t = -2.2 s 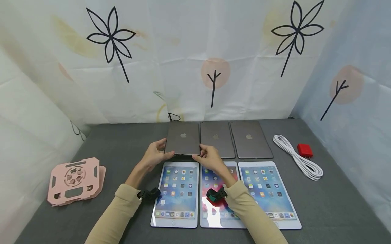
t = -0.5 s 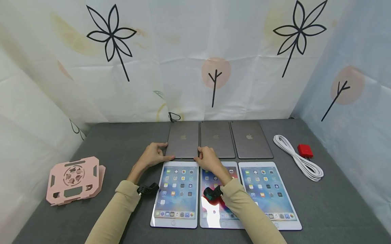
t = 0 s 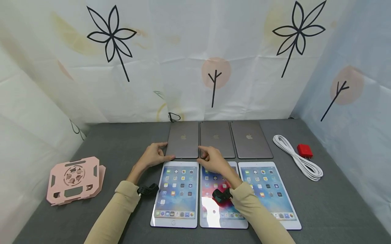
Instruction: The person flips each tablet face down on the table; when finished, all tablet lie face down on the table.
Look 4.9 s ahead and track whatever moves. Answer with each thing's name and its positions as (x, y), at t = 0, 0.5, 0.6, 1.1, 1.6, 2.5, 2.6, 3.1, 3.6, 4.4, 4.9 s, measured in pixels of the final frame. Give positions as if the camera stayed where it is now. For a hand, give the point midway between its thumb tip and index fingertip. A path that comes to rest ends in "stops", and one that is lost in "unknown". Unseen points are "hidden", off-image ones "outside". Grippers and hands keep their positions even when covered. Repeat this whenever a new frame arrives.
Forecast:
gold tablet with blue wallpaper: (269, 193) (269, 193) (269, 193) (269, 193) (269, 193) (268, 193) (268, 193) (268, 193) (269, 189) (263, 187) (264, 189)
left hand: (169, 150) (184, 148) (190, 149) (219, 157) (239, 169) (243, 171) (244, 171) (244, 172) (243, 171) (244, 171) (247, 172)
right hand: (198, 154) (225, 159) (231, 161) (257, 168) (270, 171) (274, 171) (275, 171) (277, 168) (277, 161) (270, 154) (270, 155)

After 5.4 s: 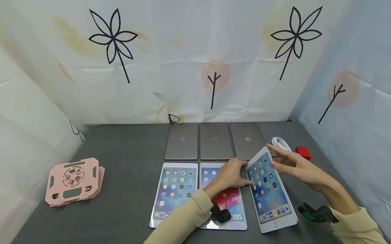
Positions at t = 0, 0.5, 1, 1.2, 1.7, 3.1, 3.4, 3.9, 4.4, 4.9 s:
gold tablet with blue wallpaper: (269, 188) (270, 188) (268, 188) (265, 188) (260, 189) (265, 190) (269, 190) (270, 193) stops
left hand: (250, 174) (253, 172) (252, 156) (254, 150) (252, 152) (247, 161) (246, 166) (247, 170) stops
right hand: (271, 154) (270, 153) (265, 154) (261, 156) (254, 163) (267, 164) (271, 163) (272, 167) (272, 170) (272, 171)

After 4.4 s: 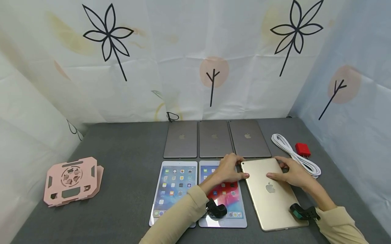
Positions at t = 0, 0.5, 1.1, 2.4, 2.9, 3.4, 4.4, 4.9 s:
left hand: (247, 170) (247, 169) (249, 169) (247, 169) (226, 167) (207, 165) (205, 174) (206, 174)
right hand: (272, 168) (271, 168) (270, 169) (263, 170) (245, 171) (233, 171) stops

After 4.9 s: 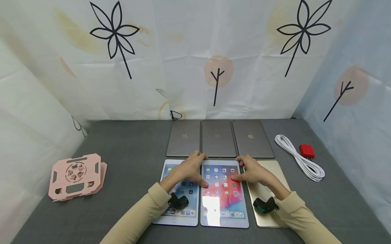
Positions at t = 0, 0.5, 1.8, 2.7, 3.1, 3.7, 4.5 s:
gold tablet with red and blue wallpaper: (223, 192) (223, 192) (241, 189) (249, 187) (246, 186) (240, 185) (234, 185)
left hand: (209, 173) (209, 173) (225, 171) (236, 173) (235, 172) (231, 160) (229, 149)
right hand: (233, 171) (235, 170) (250, 159) (253, 152) (246, 150) (236, 148) (231, 150)

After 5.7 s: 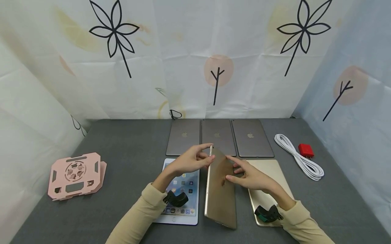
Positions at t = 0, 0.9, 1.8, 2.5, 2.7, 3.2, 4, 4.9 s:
left hand: (213, 151) (205, 162) (207, 167) (208, 166) (208, 166) (208, 167) (186, 170) (171, 169)
right hand: (225, 168) (231, 167) (233, 170) (234, 168) (234, 168) (234, 169) (204, 168) (196, 169)

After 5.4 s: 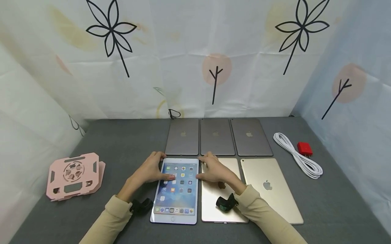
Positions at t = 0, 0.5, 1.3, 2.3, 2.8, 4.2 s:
gold tablet with blue wallpaper: (177, 189) (176, 189) (188, 187) (201, 183) (197, 182) (180, 186)
left hand: (168, 168) (169, 168) (181, 166) (197, 164) (194, 158) (174, 154)
right hand: (195, 168) (195, 165) (203, 158) (204, 149) (195, 148) (193, 165)

